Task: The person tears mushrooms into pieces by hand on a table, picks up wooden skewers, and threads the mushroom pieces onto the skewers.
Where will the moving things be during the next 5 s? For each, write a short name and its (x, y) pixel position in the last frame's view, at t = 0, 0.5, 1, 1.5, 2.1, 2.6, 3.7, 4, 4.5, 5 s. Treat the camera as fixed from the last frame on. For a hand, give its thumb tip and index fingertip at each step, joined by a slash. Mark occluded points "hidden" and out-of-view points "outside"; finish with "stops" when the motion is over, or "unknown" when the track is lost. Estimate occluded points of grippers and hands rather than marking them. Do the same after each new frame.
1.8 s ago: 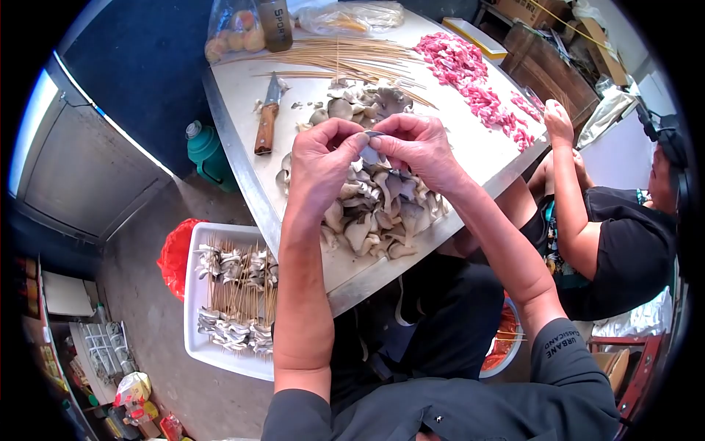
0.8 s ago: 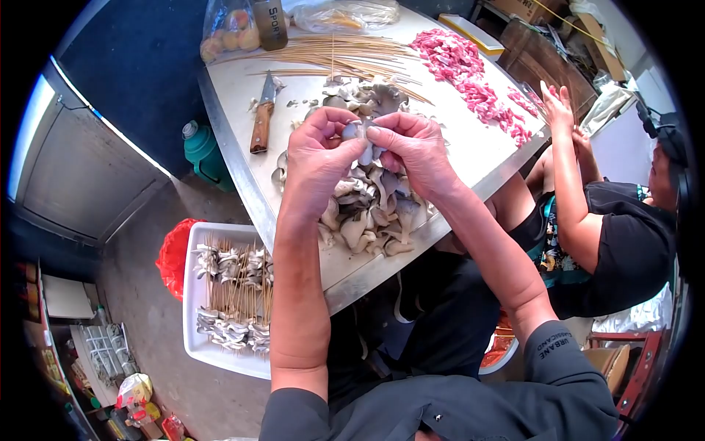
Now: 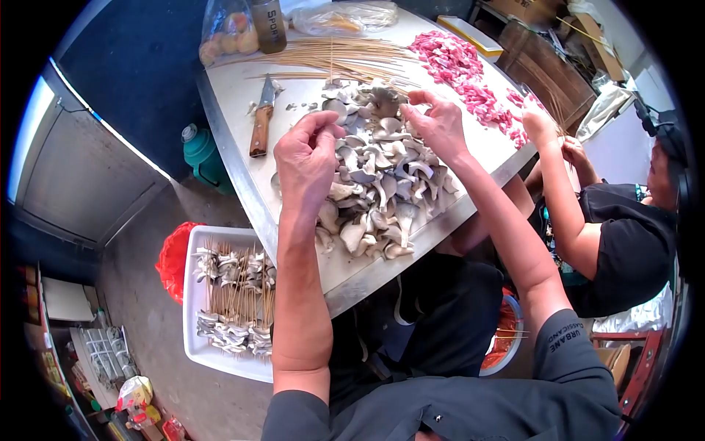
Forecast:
large dark grey oyster mushroom: (386, 101) (388, 93) (337, 122) (344, 127) (305, 118) (364, 136) (363, 137) (370, 143) (391, 133) hidden
left hand: (327, 127)/(337, 117) (329, 120)/(328, 112) (338, 127)/(335, 120) (351, 128)/(352, 127) (313, 112)/(319, 115) (359, 132)/(363, 133) (357, 141)/(355, 126) (362, 145)/(366, 129) (360, 139)/(360, 122) (336, 127)/(338, 117)
right hand: (403, 107)/(410, 97) (398, 95)/(401, 96) (362, 125)/(362, 113) (358, 136)/(358, 133) (391, 115)/(392, 119) (378, 142)/(376, 130) (379, 145)/(380, 129) (370, 152)/(367, 143) (389, 136)/(391, 138) (408, 116)/(403, 123)

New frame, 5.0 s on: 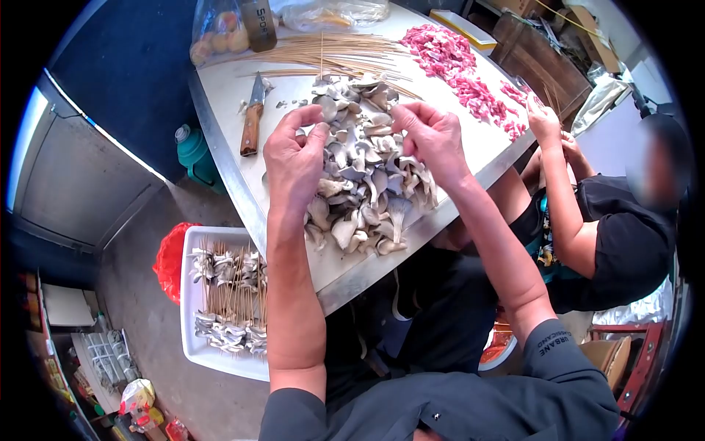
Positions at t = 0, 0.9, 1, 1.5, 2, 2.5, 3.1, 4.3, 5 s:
pale beige oyster mushroom: hidden (384, 103) (383, 103) (335, 123) (350, 141) (337, 124) (361, 153) (339, 144) hidden
left hand: (325, 123)/(326, 113) (317, 123)/(318, 117) (322, 124)/(319, 111) (335, 127)/(334, 117) (351, 140)/(349, 131) (336, 130)/(335, 115) (353, 142)/(350, 133) (340, 125)/(339, 123) (308, 115)/(311, 115)
right hand: (397, 110)/(392, 117) (396, 97)/(393, 95) (397, 96)/(393, 96) (362, 113)/(356, 110) (369, 124)/(364, 127) (386, 118)/(383, 109) (363, 152)/(359, 143) (399, 129)/(396, 120) (376, 85)/(376, 80)

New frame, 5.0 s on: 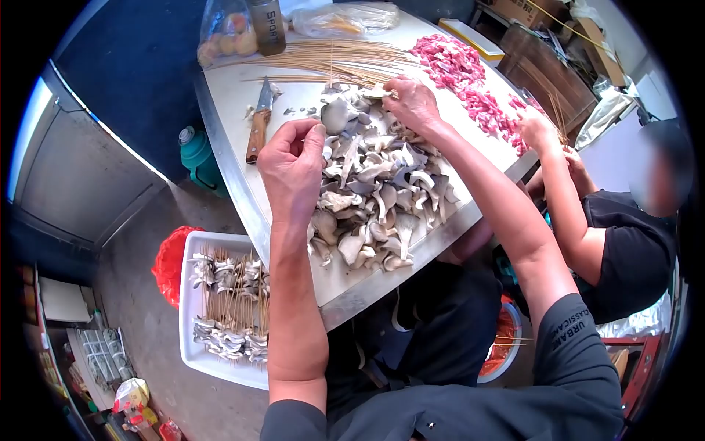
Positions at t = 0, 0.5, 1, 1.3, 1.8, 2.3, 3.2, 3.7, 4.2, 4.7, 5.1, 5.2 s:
broad grey oyster mushroom: (377, 93) (358, 116) (339, 133) (341, 134) (337, 135) (343, 139) (335, 147) (366, 143) (371, 148) (343, 138) hidden hidden
left hand: (319, 126)/(322, 126) (333, 122)/(324, 109) (338, 129)/(340, 121) (337, 129)/(342, 123) (333, 124)/(341, 126) (328, 126)/(338, 128) (323, 126)/(331, 131) (349, 132)/(348, 141) (365, 140)/(364, 150) (340, 133)/(346, 135) (344, 140)/(344, 140) (312, 128)/(314, 132)
right hand: (387, 96)/(387, 91) (385, 105)/(378, 103) (353, 137)/(352, 128) (353, 146)/(352, 139) (365, 140)/(365, 140) (368, 144)/(369, 125) (386, 130)/(387, 128) (368, 151)/(367, 152) (376, 146)/(379, 151) (412, 119)/(412, 127) (404, 100)/(409, 117) (378, 94)/(386, 104)

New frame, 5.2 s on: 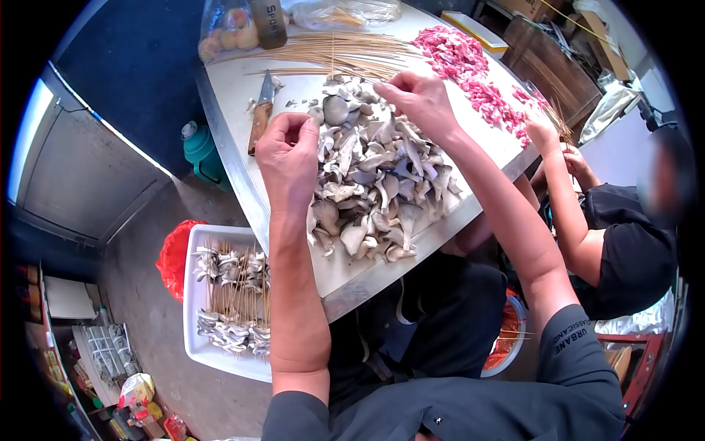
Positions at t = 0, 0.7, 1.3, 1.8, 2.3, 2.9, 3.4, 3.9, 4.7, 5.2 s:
fan-shaped grey oyster mushroom: hidden (339, 79) (349, 147) (356, 152) (347, 158) (364, 148) (360, 145) (354, 148) (369, 152) (351, 142)
left hand: (313, 118)/(315, 123) (318, 109)/(311, 106) (344, 128)/(347, 129) (345, 121)/(346, 130) (351, 127)/(351, 132) (356, 133)/(358, 138) (349, 127)/(352, 130) (350, 125)/(351, 126) (360, 132)/(359, 144) (352, 128)/(351, 117)
right hand: (379, 84)/(387, 94) (366, 74)/(361, 75) (357, 137)/(351, 129) (386, 123)/(388, 120) (356, 150)/(353, 139) (370, 140)/(369, 138) (379, 126)/(384, 131) (369, 134)/(368, 129) (378, 138)/(380, 139) (408, 113)/(407, 114)

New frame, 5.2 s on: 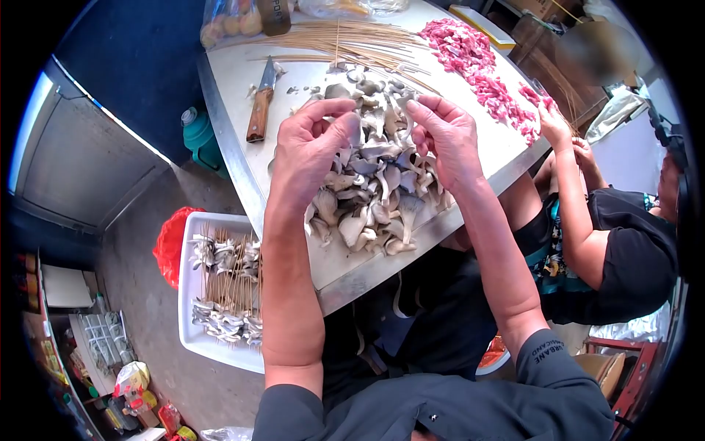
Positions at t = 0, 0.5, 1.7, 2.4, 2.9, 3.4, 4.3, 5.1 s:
round-capped grey oyster mushroom: (337, 94) (337, 94) (341, 125) (330, 111) hidden hidden hidden hidden
small grey oyster mushroom: hidden hidden hidden hidden hidden hidden (338, 98) (342, 115)
left hand: (354, 115)/(353, 104) (266, 99)/(267, 94) (336, 103)/(341, 104) (326, 107)/(324, 89) (307, 108)/(310, 102) (300, 103)/(304, 99) (320, 101)/(329, 108) (337, 115)/(337, 110)
right hand: (413, 103)/(412, 104) (359, 91)/(355, 80) (347, 114)/(344, 111) (387, 101)/(387, 89) (395, 88)/(394, 88) (350, 107)/(343, 99) (354, 97)/(347, 83) (347, 126)/(345, 116)

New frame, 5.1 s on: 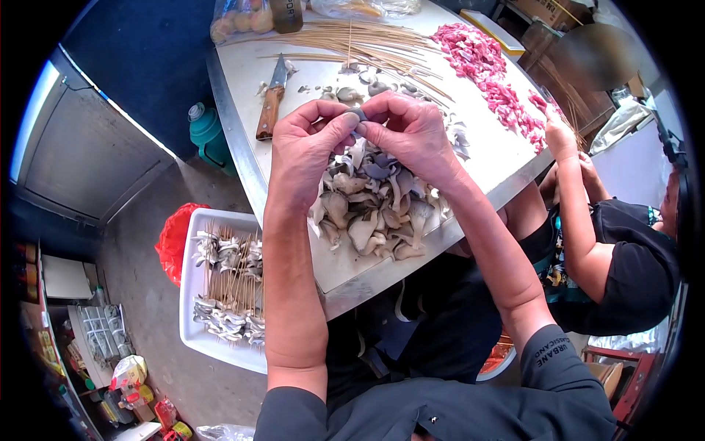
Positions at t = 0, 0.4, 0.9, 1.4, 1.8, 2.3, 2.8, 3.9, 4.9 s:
small grey oyster mushroom: (346, 94) (346, 94) (346, 94) (346, 94) (346, 94) (341, 87) (337, 116) hidden hidden
left hand: (352, 117)/(352, 112) (359, 120)/(359, 118) (335, 106)/(338, 107) (301, 100)/(309, 87) (266, 106)/(266, 96) (283, 99)/(286, 94) (330, 104)/(335, 110) (353, 112)/(344, 91) (367, 119)/(363, 107)
right hand: (361, 128)/(359, 118) (369, 132)/(368, 126) (397, 109)/(401, 110) (402, 83)/(399, 81) (349, 87)/(355, 82) (350, 86)/(355, 85) (345, 112)/(346, 106) (409, 96)/(412, 97) (400, 92)/(396, 87)

